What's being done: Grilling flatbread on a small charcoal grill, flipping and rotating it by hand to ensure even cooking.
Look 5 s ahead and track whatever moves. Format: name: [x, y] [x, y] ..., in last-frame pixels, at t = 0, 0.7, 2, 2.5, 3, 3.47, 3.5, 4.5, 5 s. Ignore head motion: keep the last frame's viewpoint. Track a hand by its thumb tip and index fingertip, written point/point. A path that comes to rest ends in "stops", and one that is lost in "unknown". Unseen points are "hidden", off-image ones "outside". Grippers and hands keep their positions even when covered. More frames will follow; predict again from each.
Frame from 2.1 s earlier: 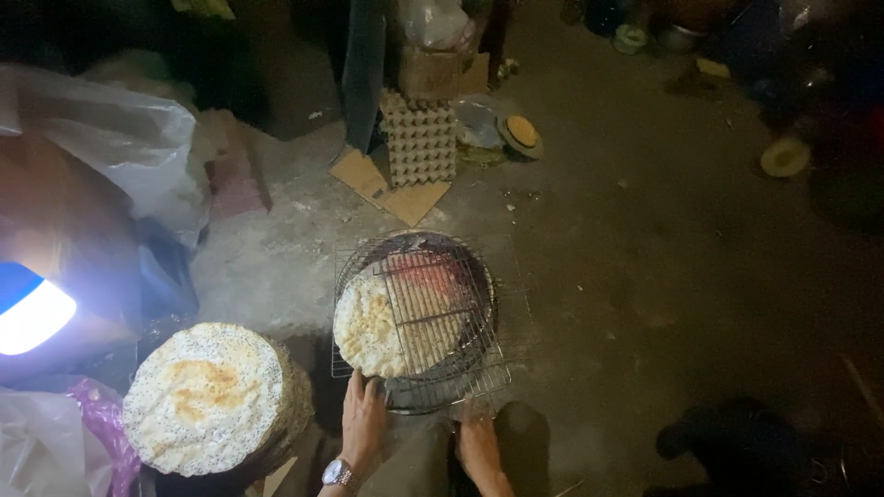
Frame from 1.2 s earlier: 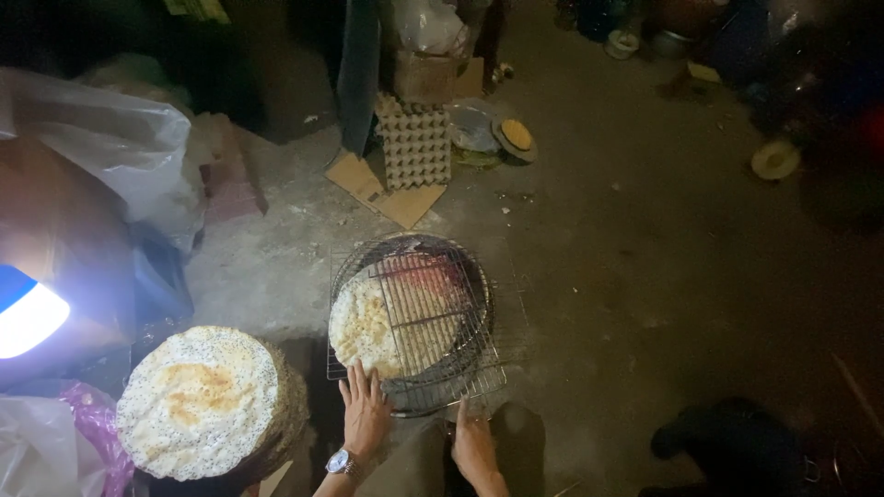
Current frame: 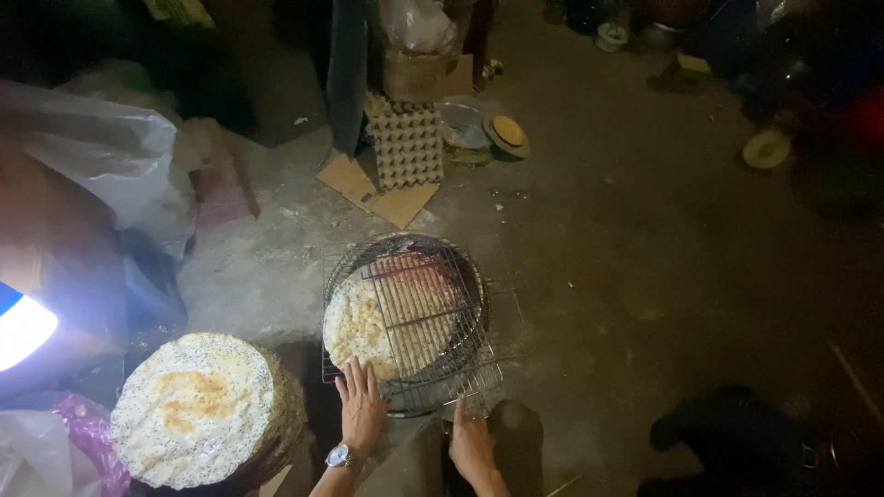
puffed toasted sesame flatbread: [391, 320] [390, 322] [389, 320] [389, 318] [387, 301] [414, 327] [413, 324] [398, 334] [395, 335]
rectangular wire rack with handle: [439, 323] [439, 325] [440, 325] [440, 321] [440, 281] [448, 242] [443, 244] [442, 326] [442, 326]
left hand: [378, 401]/[369, 361] [382, 392]/[371, 354] [386, 390]/[375, 350] [388, 380]/[377, 346] [405, 318]/[397, 309] [348, 339]/[351, 338] [347, 350]/[351, 341] [343, 380]/[344, 373] [372, 388]/[376, 352]
right hand: [456, 436]/[462, 393] [460, 432]/[461, 393] [457, 430]/[461, 394] [448, 433]/[466, 388] [489, 308]/[505, 271] [490, 229]/[509, 197] [488, 238]/[507, 204] [467, 435]/[462, 395] [457, 440]/[463, 392]

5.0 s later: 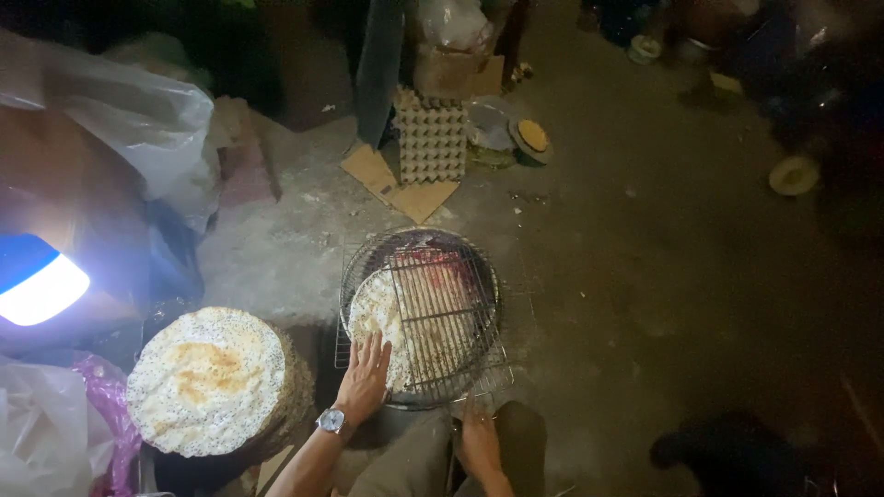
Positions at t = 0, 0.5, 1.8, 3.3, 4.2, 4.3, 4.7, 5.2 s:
puffed toasted sesame flatbread: [410, 327] [411, 327] [410, 325] [408, 327] [435, 313] [417, 315] [405, 316] [405, 317]
rectangular wire rack with handle: [456, 323] [456, 323] [454, 323] [453, 324] [472, 240] [466, 259] [456, 318] [454, 321]
left hand: [383, 378]/[390, 342] [387, 387]/[393, 348] [385, 383]/[387, 348] [381, 380]/[391, 347] [387, 360]/[388, 327] [377, 357]/[376, 328] [361, 337]/[357, 332] [344, 336]/[346, 333]
right hand: [461, 437]/[472, 391] [473, 427]/[470, 392] [462, 432]/[471, 393] [451, 434]/[470, 393] [516, 235]/[537, 204] [510, 274]/[529, 238] [469, 432]/[473, 388] [463, 433]/[462, 397]

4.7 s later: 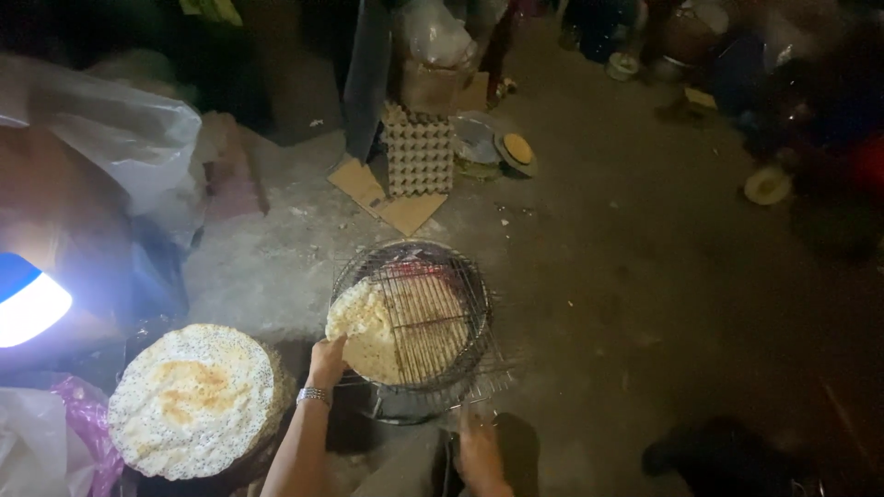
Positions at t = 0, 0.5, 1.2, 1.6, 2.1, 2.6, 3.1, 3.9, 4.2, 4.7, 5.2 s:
rectangular wire rack with handle: [447, 329] [445, 332] [445, 331] [444, 332] [444, 332] [443, 332] [442, 334] [442, 335] [441, 335] [444, 332] [467, 271]
left hand: [352, 351]/[348, 346] [336, 349]/[337, 347] [350, 400]/[349, 390] [356, 404]/[355, 393] [368, 406]/[366, 392] [376, 403]/[370, 375] [371, 410]/[370, 366] [373, 399]/[379, 354] [379, 396]/[378, 353] [382, 388]/[383, 351] [381, 327]/[385, 318]
right hand: [462, 444]/[466, 399] [456, 446]/[455, 408] [453, 447]/[456, 402] [448, 446]/[456, 402] [449, 446]/[455, 403] [451, 443]/[452, 404] [447, 446]/[454, 404] [449, 446]/[452, 404] [445, 447]/[453, 403] [442, 443]/[456, 402] [499, 301]/[516, 267]

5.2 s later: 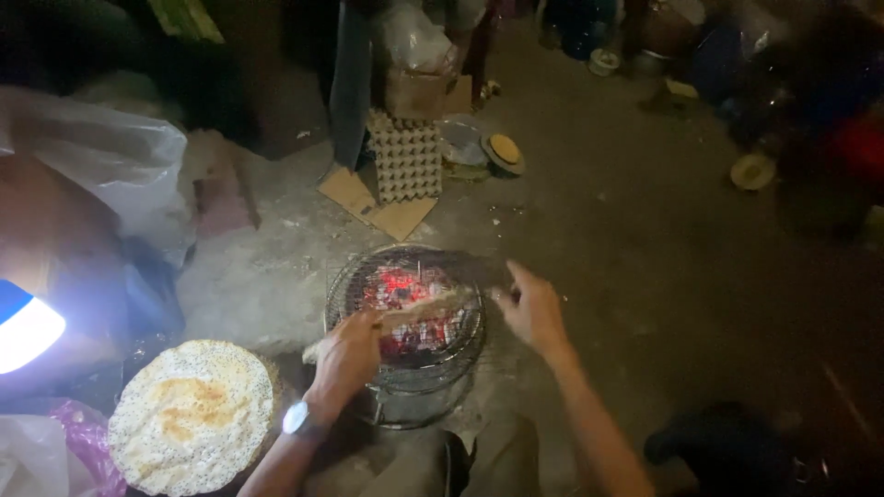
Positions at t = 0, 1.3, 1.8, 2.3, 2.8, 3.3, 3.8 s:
rectangular wire rack with handle: [456, 272] [442, 334] [442, 335] [444, 337] [444, 340] [446, 338] [438, 295]
left hand: [375, 333]/[379, 323] [365, 425]/[366, 413] [382, 417]/[382, 416] [395, 405]/[397, 398] [392, 401]/[393, 392] [393, 398]/[392, 386] [372, 349]/[369, 364]
right hand: [488, 299]/[504, 265] [457, 443]/[465, 401] [457, 445]/[462, 402] [471, 444]/[464, 404] [474, 446]/[466, 411] [474, 441]/[467, 407] [481, 343]/[501, 300]

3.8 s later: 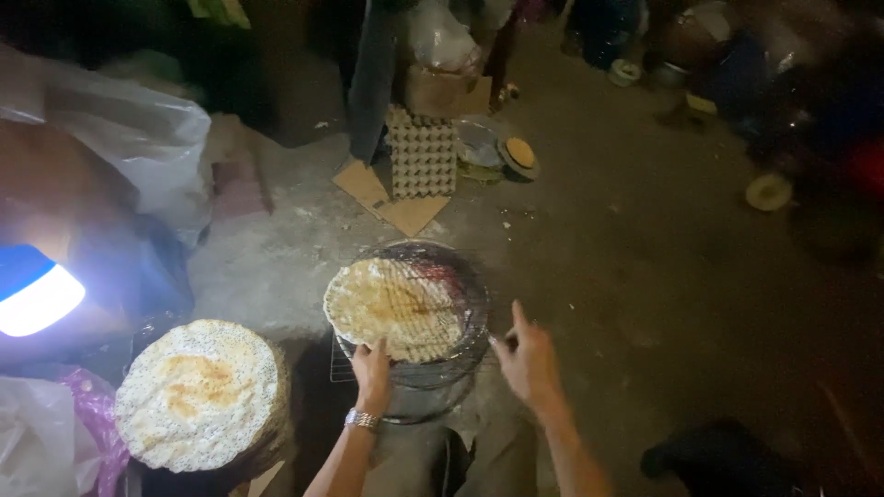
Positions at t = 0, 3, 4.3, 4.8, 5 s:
puffed toasted sesame flatbread: [394, 309] [169, 424] stops
rectangular wire rack with handle: [453, 293] hidden hidden [455, 359] [455, 359]
right hand: [493, 344]/[516, 302] outside outside outside [381, 464]/[376, 446]

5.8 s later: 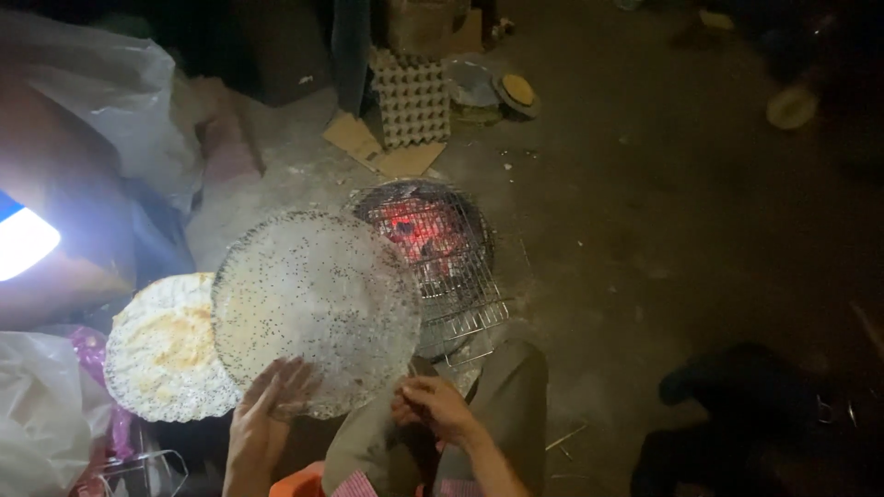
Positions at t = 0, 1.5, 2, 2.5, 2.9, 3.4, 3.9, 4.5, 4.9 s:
raw translucent sesame flatbread: [316, 313] hidden [267, 307] [241, 319] [210, 318] [154, 305] [143, 310] [130, 305] [162, 305]
blue and yellow hand fan: hidden outside outside [715, 331] [420, 255] [390, 290] [395, 281] [474, 209] [421, 257]
right hand: [402, 389]/[398, 392] [724, 350]/[757, 356] outside unknown

